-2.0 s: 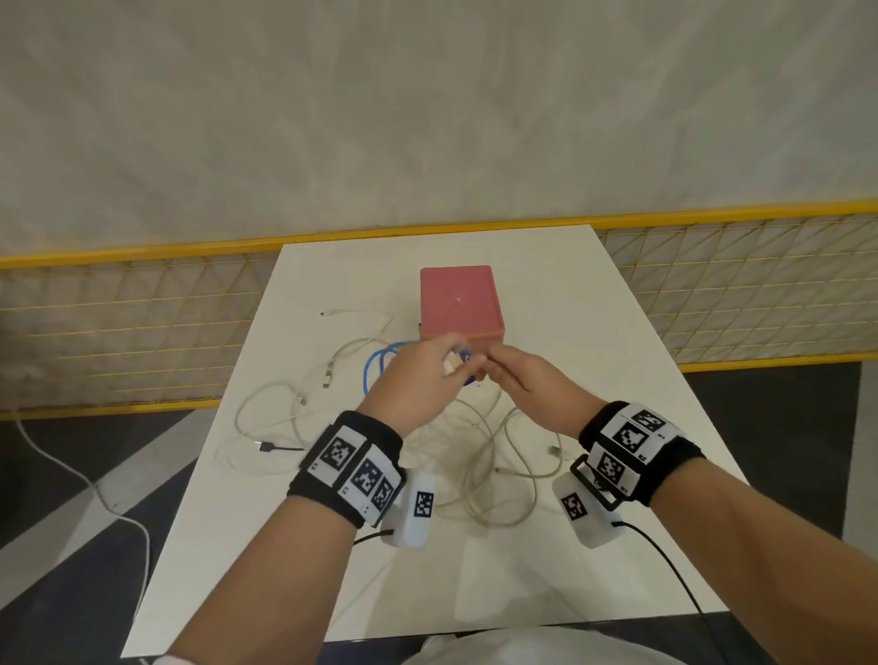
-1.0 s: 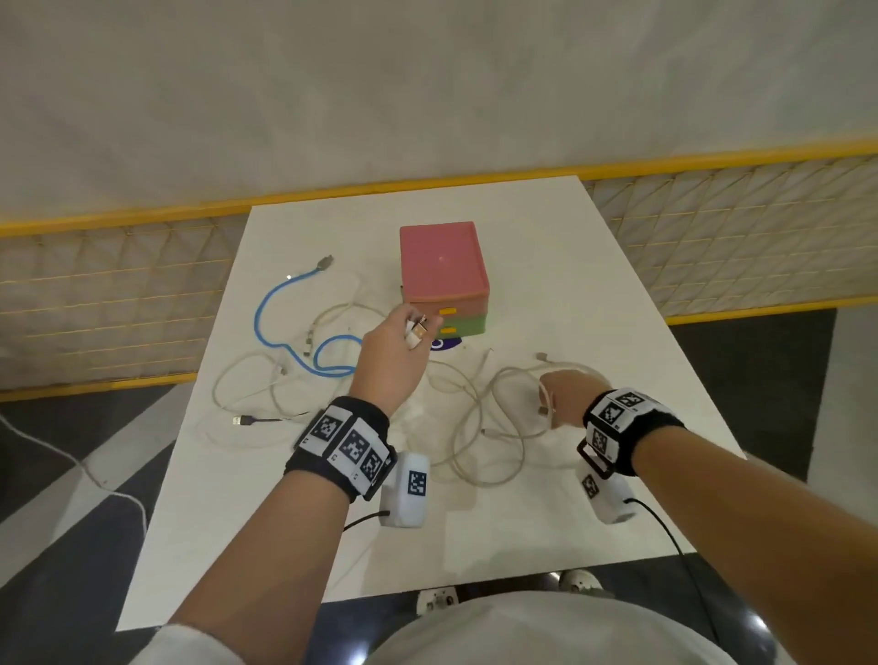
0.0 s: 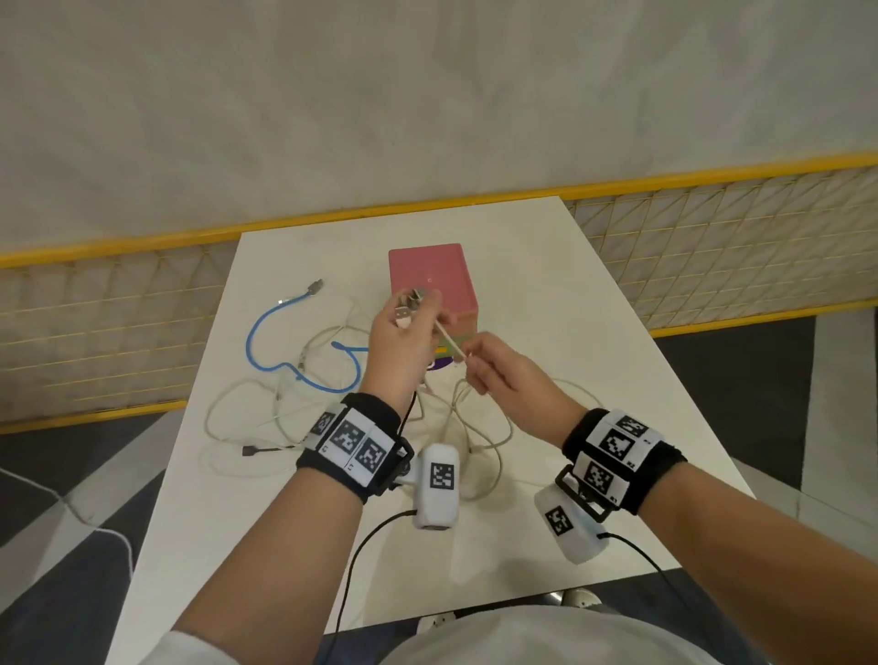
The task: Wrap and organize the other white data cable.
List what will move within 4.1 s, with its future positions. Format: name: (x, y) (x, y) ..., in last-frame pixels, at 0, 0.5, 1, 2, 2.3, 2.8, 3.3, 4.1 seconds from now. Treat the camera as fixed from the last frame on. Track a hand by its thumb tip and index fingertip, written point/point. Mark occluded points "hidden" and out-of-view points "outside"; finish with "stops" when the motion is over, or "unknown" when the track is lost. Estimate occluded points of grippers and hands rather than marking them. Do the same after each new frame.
bunch of white, blue and black data cables: (405, 370) (399, 374) (395, 361) (390, 346) (397, 364) (388, 356) (363, 370) (374, 370)
left hand: (434, 291)/(438, 305) (456, 326)/(448, 328) (433, 300)/(429, 264) (390, 275)/(375, 291) (466, 324)/(458, 319) (419, 315)/(411, 278) (353, 286)/(328, 256) (435, 306)/(420, 316)
right hand: (473, 359)/(462, 363) (469, 337)/(464, 348) (462, 314)/(457, 335) (490, 314)/(491, 337) (461, 327)/(453, 340) (476, 349)/(481, 368) (441, 316)/(411, 267) (565, 395)/(562, 386)

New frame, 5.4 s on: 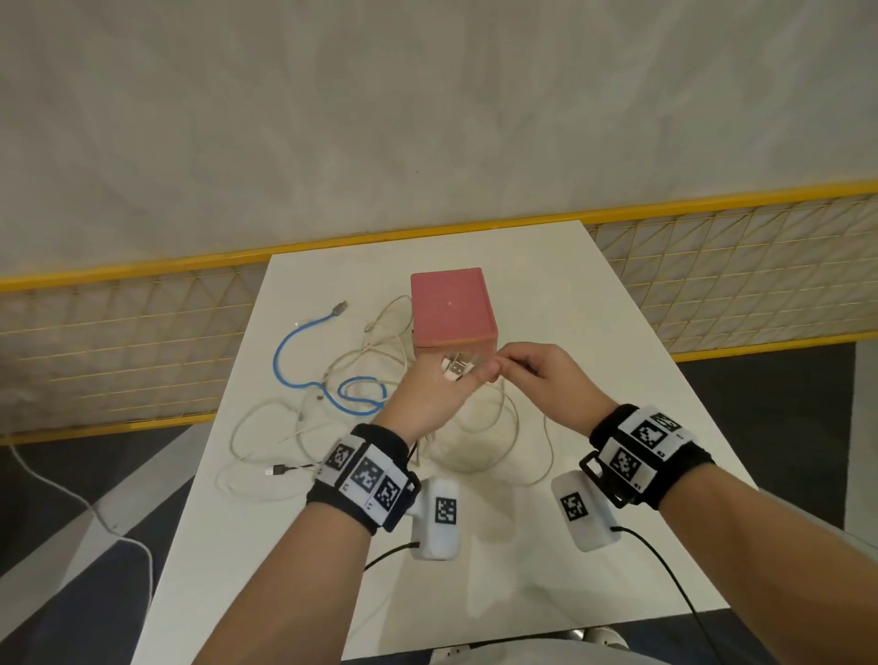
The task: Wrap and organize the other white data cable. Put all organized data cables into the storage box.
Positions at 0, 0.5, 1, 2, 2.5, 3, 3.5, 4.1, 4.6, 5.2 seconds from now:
bunch of white, blue and black data cables: (405, 391) (411, 389) (412, 385) (414, 379) (440, 378) (446, 384) (448, 398) (458, 402) (468, 367) (475, 375)
left hand: (497, 355)/(485, 367) (490, 351)/(482, 354) (483, 339)/(473, 339) (483, 319)/(479, 311) (488, 310)/(481, 239) (489, 288)/(492, 320) (507, 307)/(486, 327) (515, 334)/(503, 316) (356, 289)/(377, 291) (425, 271)/(433, 253)
right hand: (498, 359)/(493, 380) (486, 363)/(484, 387) (482, 348)/(473, 368) (458, 399)/(462, 309) (436, 342)/(434, 361) (437, 366)/(440, 352) (448, 342)/(448, 339) (475, 364)/(474, 375) (497, 334)/(536, 356) (480, 335)/(491, 358)

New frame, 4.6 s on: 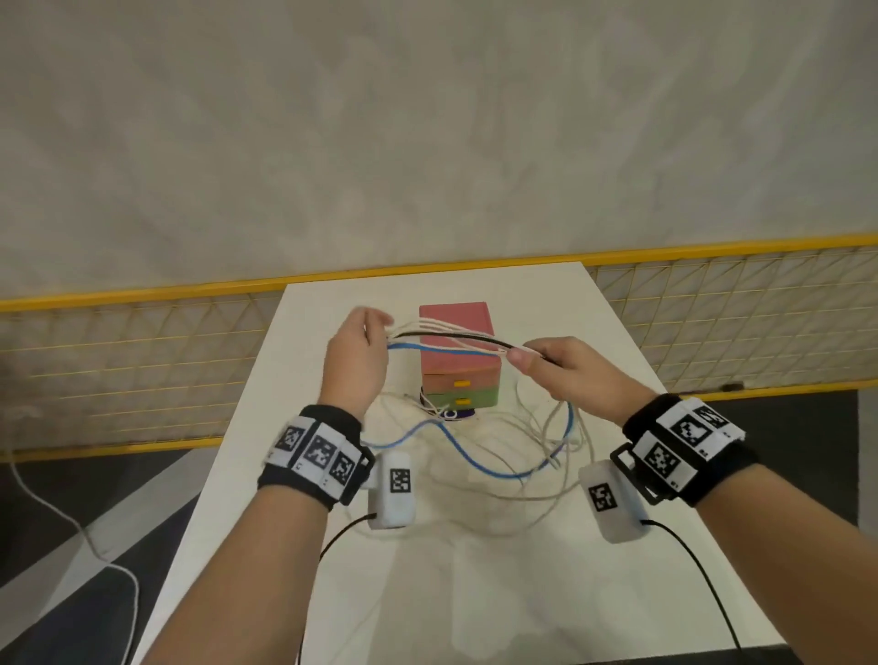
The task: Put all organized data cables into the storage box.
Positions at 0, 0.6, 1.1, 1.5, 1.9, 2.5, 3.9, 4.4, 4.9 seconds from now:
bunch of white, blue and black data cables: (473, 391) (480, 397) (496, 413) (481, 377) (486, 377) (472, 355) (432, 318) (400, 327) (439, 342)
left hand: (372, 315)/(392, 317) (437, 300)/(445, 284) (505, 312)/(517, 306) (434, 286)/(438, 297) (490, 288)/(491, 320) (435, 241)/(398, 298) (353, 199)/(347, 274) (309, 205)/(301, 273) (409, 224)/(382, 288)
right hand: (502, 360)/(538, 381) (486, 361)/(496, 382) (479, 354)/(483, 375) (482, 340)/(490, 347) (466, 330)/(467, 329) (513, 397)/(519, 323) (544, 439)/(558, 382) (549, 392)/(560, 415) (481, 361)/(492, 288)

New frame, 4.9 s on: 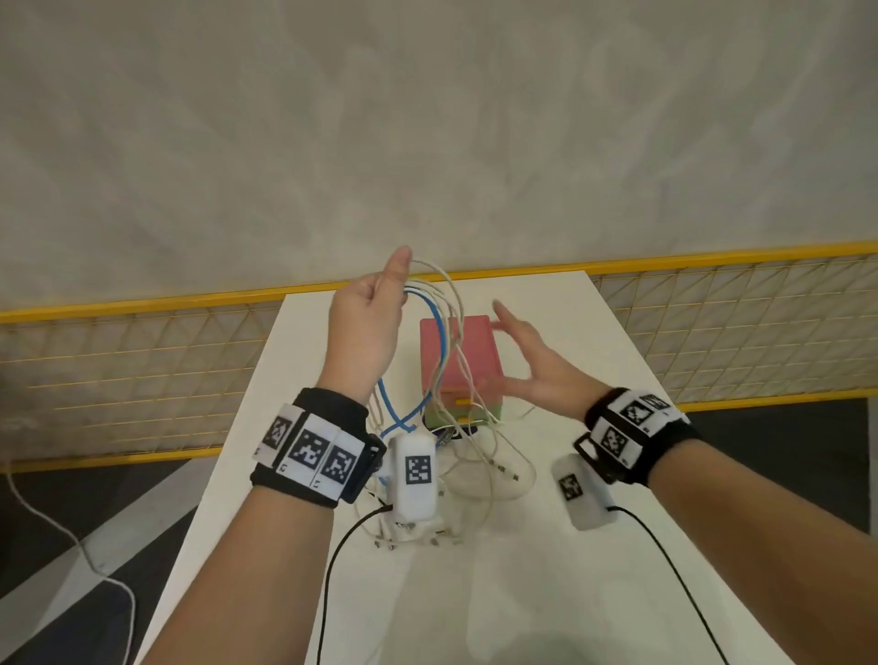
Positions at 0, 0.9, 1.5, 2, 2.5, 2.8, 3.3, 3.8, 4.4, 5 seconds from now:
bunch of white, blue and black data cables: (439, 370) (439, 315) (495, 418) (507, 361) (505, 381) (521, 391) (527, 423) (530, 435) (521, 452) (523, 449)
left hand: (406, 246)/(378, 314) (359, 222)/(348, 293) (475, 300)/(446, 275) (451, 375)/(452, 400) (470, 378)/(470, 382) (428, 385)/(423, 398) (469, 391)/(452, 398) (488, 380)/(486, 345) (491, 336)/(505, 353) (513, 368)/(509, 368)
right hand: (483, 384)/(494, 307) (575, 414)/(570, 396) (464, 377)/(447, 341) (547, 332)/(547, 319) (533, 335)/(510, 336) (548, 392)/(537, 359) (496, 380)/(494, 372) (506, 387)/(506, 411) (467, 399)/(473, 392) (477, 381)/(474, 368)

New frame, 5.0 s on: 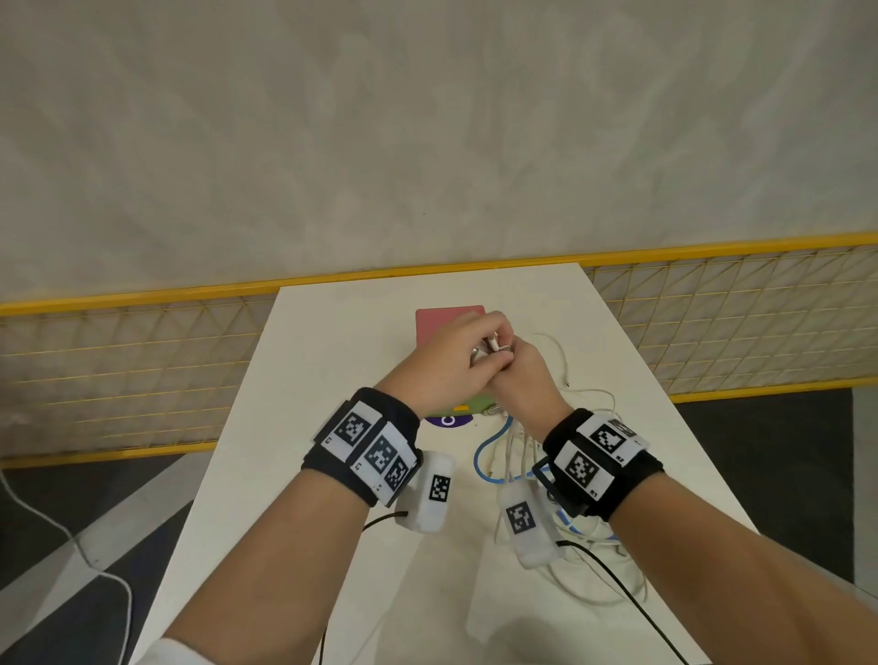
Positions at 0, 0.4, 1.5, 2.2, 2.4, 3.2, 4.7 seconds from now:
bunch of white, blue and black data cables: (519, 432) (522, 437) (519, 420) (537, 409) (521, 394) (475, 389) (466, 376)
left hand: (509, 353)/(505, 352) (511, 361)/(504, 359) (475, 303)/(464, 341) (491, 373)/(491, 378) (449, 322)/(458, 346) (420, 289)/(436, 323) (466, 345)/(454, 378)
right hand: (474, 366)/(470, 354) (479, 367)/(476, 363) (465, 393)/(482, 396) (495, 387)/(518, 387) (509, 348)/(508, 373) (465, 403)/(473, 411) (503, 384)/(502, 387)

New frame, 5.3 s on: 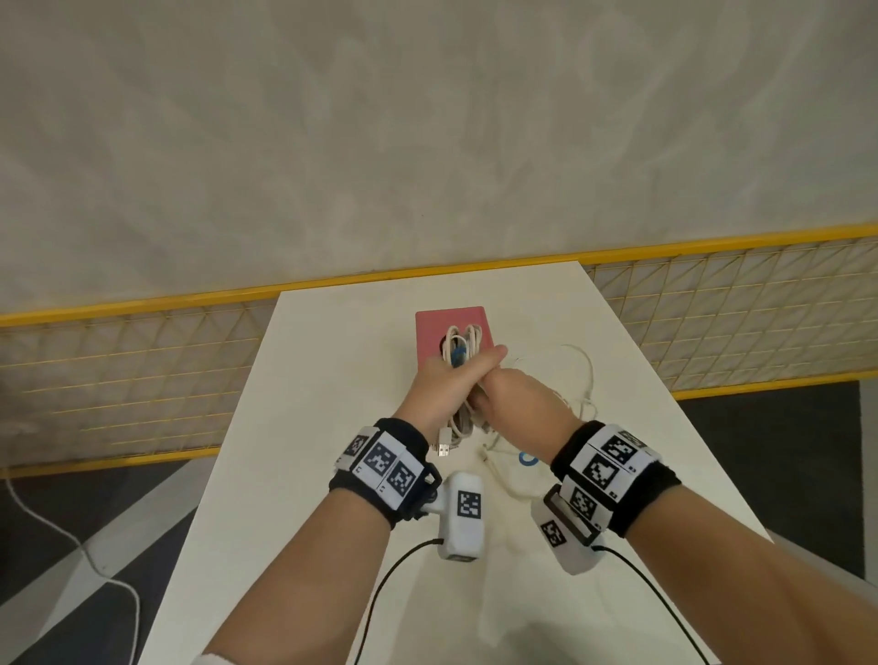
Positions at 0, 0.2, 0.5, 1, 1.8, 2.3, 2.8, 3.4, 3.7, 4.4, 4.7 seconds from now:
bunch of white, blue and black data cables: (464, 384) (453, 376) (417, 346) (404, 353) (452, 377) (450, 384) (410, 346) (425, 379) (450, 398) (453, 366) (449, 357)
left hand: (507, 348)/(491, 378) (466, 332)/(467, 361) (420, 289)/(410, 299) (416, 289)/(398, 315) (466, 366)/(464, 378) (485, 338)/(477, 371) (417, 299)/(410, 315) (457, 362)/(437, 370) (489, 393)/(471, 390) (486, 351)/(466, 338) (488, 322)/(458, 324)
right hand: (473, 388)/(472, 395) (467, 391)/(472, 375) (506, 443)/(514, 408) (433, 394)/(450, 413) (477, 383)/(476, 354) (476, 372)/(475, 359) (486, 423)/(472, 388) (481, 384)/(474, 374) (476, 381)/(454, 337) (492, 343)/(480, 362) (466, 345)/(443, 332)

